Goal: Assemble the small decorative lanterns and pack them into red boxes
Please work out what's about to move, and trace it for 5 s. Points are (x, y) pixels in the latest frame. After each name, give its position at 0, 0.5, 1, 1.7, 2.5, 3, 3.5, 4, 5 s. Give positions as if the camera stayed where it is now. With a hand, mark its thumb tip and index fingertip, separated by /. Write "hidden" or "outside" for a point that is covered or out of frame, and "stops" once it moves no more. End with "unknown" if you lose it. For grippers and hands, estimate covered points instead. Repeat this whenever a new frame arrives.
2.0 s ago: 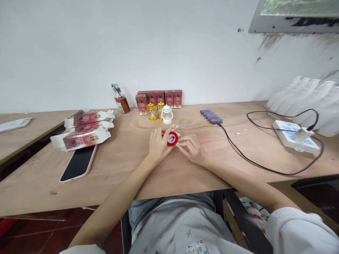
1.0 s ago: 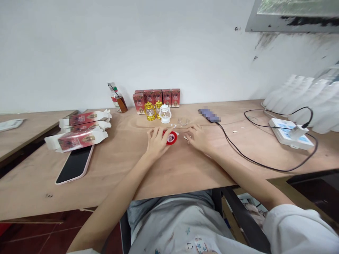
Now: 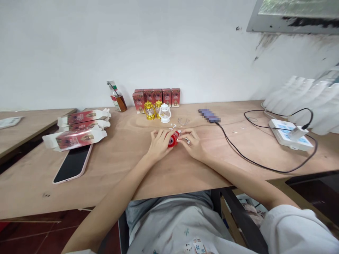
left hand: (173, 142)/(174, 131) (176, 143)/(177, 133) (175, 144)/(178, 132) (177, 145)/(178, 130) (175, 140)/(166, 121) (173, 142)/(171, 125) (175, 143)/(175, 127) (178, 146)/(179, 131) (177, 144)/(180, 131)
right hand: (180, 139)/(179, 139) (177, 143)/(176, 144) (176, 143)/(175, 144) (177, 142)/(176, 143) (189, 135)/(189, 135) (186, 138)/(187, 140) (185, 134)/(183, 135) (178, 141)/(177, 143) (180, 136)/(181, 132)

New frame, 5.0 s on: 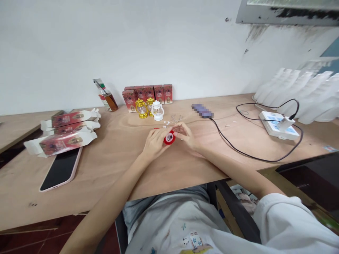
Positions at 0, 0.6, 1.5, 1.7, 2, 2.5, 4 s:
red miniature lantern: (168, 137) (162, 133) (163, 134) (165, 135) (164, 134) (162, 134) (169, 140)
small white battery cover: hidden hidden (171, 133) (170, 139) (170, 161) hidden (170, 141)
left hand: (170, 142)/(172, 129) (164, 136)/(162, 123) (166, 138)/(165, 125) (168, 140)/(167, 127) (166, 138)/(164, 126) (165, 137)/(163, 125) (172, 145)/(174, 131)
right hand: (173, 134)/(174, 129) (176, 136)/(173, 135) (173, 133)/(173, 132) (172, 136)/(172, 135) (171, 137)/(170, 137) (167, 160)/(166, 158) (170, 139)/(173, 140)

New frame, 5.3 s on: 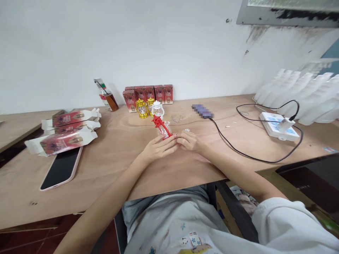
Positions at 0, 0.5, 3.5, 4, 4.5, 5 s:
red miniature lantern: (163, 128) (164, 129) (154, 127) (159, 131) (162, 134) (161, 134)
small white battery cover: hidden hidden (154, 127) (159, 131) (165, 136) hidden
left hand: (171, 146)/(177, 147) (173, 147)/(179, 148) (155, 130)/(152, 118) (162, 135)/(160, 122) (166, 139)/(169, 126) (166, 139)/(171, 131)

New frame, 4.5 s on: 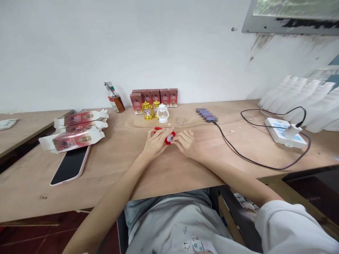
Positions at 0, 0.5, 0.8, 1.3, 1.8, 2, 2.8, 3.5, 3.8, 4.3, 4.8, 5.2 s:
red miniature lantern: (167, 136) (166, 136) (165, 136) (166, 136) (154, 128) (148, 129) (149, 128) (151, 129) stops
left hand: (171, 141)/(173, 129) (171, 141)/(175, 133) (170, 142)/(175, 134) (171, 142)/(174, 134) (144, 126)/(146, 125) (142, 129)/(145, 129) (143, 129)/(146, 129) (144, 129)/(147, 129) stops
right hand: (173, 140)/(174, 143) (173, 140)/(173, 142) (173, 140)/(173, 142) (173, 139)/(174, 141) (179, 126)/(180, 124) (180, 126)/(180, 126) unknown

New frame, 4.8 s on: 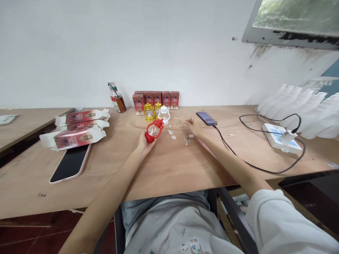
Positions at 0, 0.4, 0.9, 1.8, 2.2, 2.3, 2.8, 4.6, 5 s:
red miniature lantern: (154, 131) (154, 131) (154, 131) (155, 131) (156, 131) (161, 129) (186, 120) (152, 138) (144, 135)
thin wire lantern handle: hidden (182, 125) (185, 125) (189, 127) (189, 127) (190, 126) hidden (169, 138) (166, 147)
left hand: (148, 130)/(150, 129) (148, 130)/(150, 130) (148, 130)/(150, 130) (149, 130)/(151, 130) (151, 130)/(153, 130) (157, 127)/(160, 127) (183, 117)/(189, 119) (145, 132)/(149, 134) (138, 130)/(140, 131)
right hand: (185, 122)/(187, 122) (184, 125)/(185, 126) (185, 122)/(188, 123) (192, 121)/(195, 121) (190, 120)/(194, 121) (188, 119)/(193, 120) (194, 113)/(197, 115) (174, 136)/(178, 142) (168, 151)/(171, 151)

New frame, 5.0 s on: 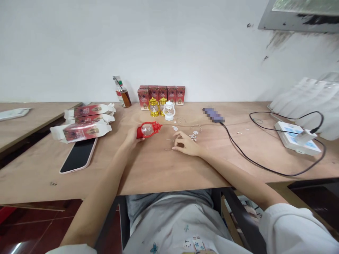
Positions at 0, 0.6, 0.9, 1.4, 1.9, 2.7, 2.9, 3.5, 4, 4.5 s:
red miniature lantern: (149, 130) (155, 135) (160, 139) (160, 138) stops
thin wire lantern handle: (171, 143) (173, 139) (176, 139) (177, 140) (175, 140) (174, 138) (174, 138) (174, 139) (176, 139) (177, 138)
left hand: (142, 125)/(145, 126) (148, 128)/(151, 131) (155, 130)/(157, 133) (156, 130)/(158, 133) (156, 130)/(159, 134) (155, 129)/(159, 132) (156, 130)/(160, 132) (157, 130)/(162, 132) (158, 130)/(161, 133) (159, 128)/(157, 133)
right hand: (173, 148)/(175, 148) (173, 146)/(171, 130) (173, 145)/(172, 128) (172, 146)/(171, 133) (171, 146)/(171, 132) (172, 144)/(172, 130) (171, 145)/(171, 130) (171, 146)/(170, 134) (173, 146)/(171, 134) (175, 144)/(173, 133)

